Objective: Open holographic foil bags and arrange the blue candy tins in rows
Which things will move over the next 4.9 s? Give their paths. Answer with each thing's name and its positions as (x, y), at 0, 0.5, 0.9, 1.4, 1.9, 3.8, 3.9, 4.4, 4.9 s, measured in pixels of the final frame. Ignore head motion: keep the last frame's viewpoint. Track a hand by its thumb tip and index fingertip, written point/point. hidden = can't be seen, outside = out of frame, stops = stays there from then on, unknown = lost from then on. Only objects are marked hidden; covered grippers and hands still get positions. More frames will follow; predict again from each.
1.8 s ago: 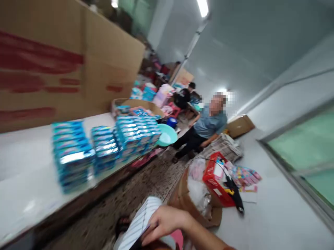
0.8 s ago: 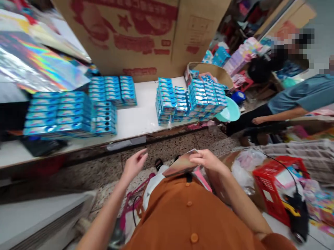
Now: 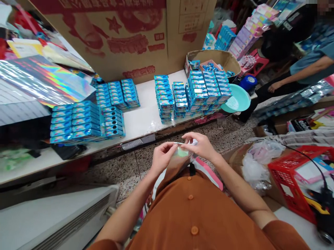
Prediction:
holographic sticker sheet: (176, 161) (175, 164) (174, 162) (173, 162) (177, 154) (142, 108) stops
holographic sticker strip: hidden hidden hidden hidden hidden (171, 101) (169, 100) (166, 97) (170, 100)
left hand: (178, 146)/(178, 147) (175, 145)/(177, 147) (172, 148)/(176, 148) (169, 146)/(173, 148) (169, 145)/(173, 147) (127, 112)/(124, 114) (131, 114)/(125, 116) (159, 94)/(159, 96) (165, 96)/(162, 95)
right hand: (182, 147)/(181, 141) (181, 150)/(175, 144) (176, 151)/(172, 144) (173, 152)/(170, 150) (175, 150)/(172, 151) (175, 94)/(177, 97) (173, 93)/(174, 96) (169, 90)/(170, 92) (175, 95)/(175, 98)

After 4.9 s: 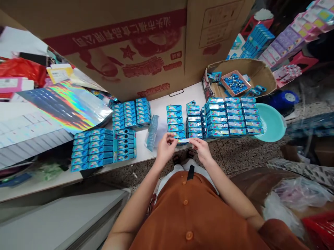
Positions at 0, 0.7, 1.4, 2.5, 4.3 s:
holographic sticker sheet: (154, 133) (154, 133) (154, 133) (154, 133) (171, 213)
left hand: (178, 140)/(174, 137) (178, 139)/(173, 135) (178, 140)/(173, 135) (133, 135)/(132, 135) (168, 216)/(170, 207)
right hand: (190, 140)/(190, 140) (190, 141)/(189, 141) (187, 140)/(187, 141) (198, 143)/(197, 147) (171, 221)/(173, 207)

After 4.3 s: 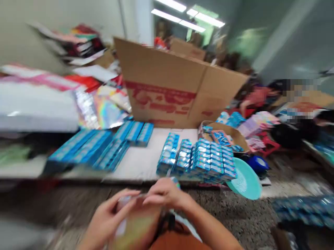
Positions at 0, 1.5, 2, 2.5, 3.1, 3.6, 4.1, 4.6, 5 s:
holographic sticker sheet: (137, 224) outside outside outside outside outside outside outside (138, 235)
left hand: (145, 200)/(147, 198) (75, 238)/(65, 236) outside (88, 237)/(81, 222) outside outside outside outside (101, 224)/(105, 233)
right hand: (145, 207)/(146, 207) outside unknown

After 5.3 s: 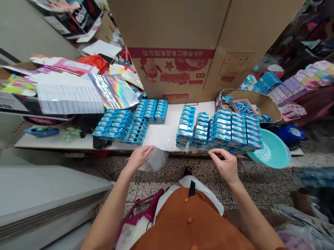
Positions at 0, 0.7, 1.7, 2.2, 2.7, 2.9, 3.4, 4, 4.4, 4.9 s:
holographic sticker sheet: (154, 159) (158, 120) (163, 114) stops
holographic sticker strip: (204, 153) (192, 125) (181, 118) (181, 123) (183, 125) (186, 124) (189, 123) stops
left hand: (153, 149)/(153, 152) (167, 108)/(165, 106) (180, 121)/(180, 120) (185, 124)/(184, 128) (181, 124)/(179, 125) (183, 121)/(182, 124) (184, 120)/(185, 123) (187, 117)/(186, 121) stops
right hand: (211, 153)/(210, 153) (198, 126)/(198, 128) (187, 116)/(186, 117) (187, 123)/(185, 122) (188, 121)/(189, 124) (191, 123)/(190, 125) (197, 123)/(197, 124) stops

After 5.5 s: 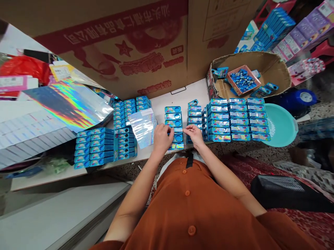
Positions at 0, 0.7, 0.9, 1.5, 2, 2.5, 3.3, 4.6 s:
holographic sticker sheet: (143, 127) (143, 127) (143, 127) (147, 134) (142, 130) (108, 195) (140, 222) (133, 141)
left hand: (173, 129)/(171, 133) (171, 129)/(165, 131) (163, 129)/(163, 131) (153, 113)/(149, 109) (132, 125)/(131, 130) (78, 182)/(87, 190) (107, 200)/(114, 209) (133, 114)/(126, 107)
right hand: (183, 129)/(186, 129) (183, 130)/(185, 131) (184, 132)/(186, 132) (191, 137)/(191, 138) (185, 132)/(184, 133) (117, 168)/(112, 167) (130, 189)/(124, 190) (183, 126)/(185, 127)

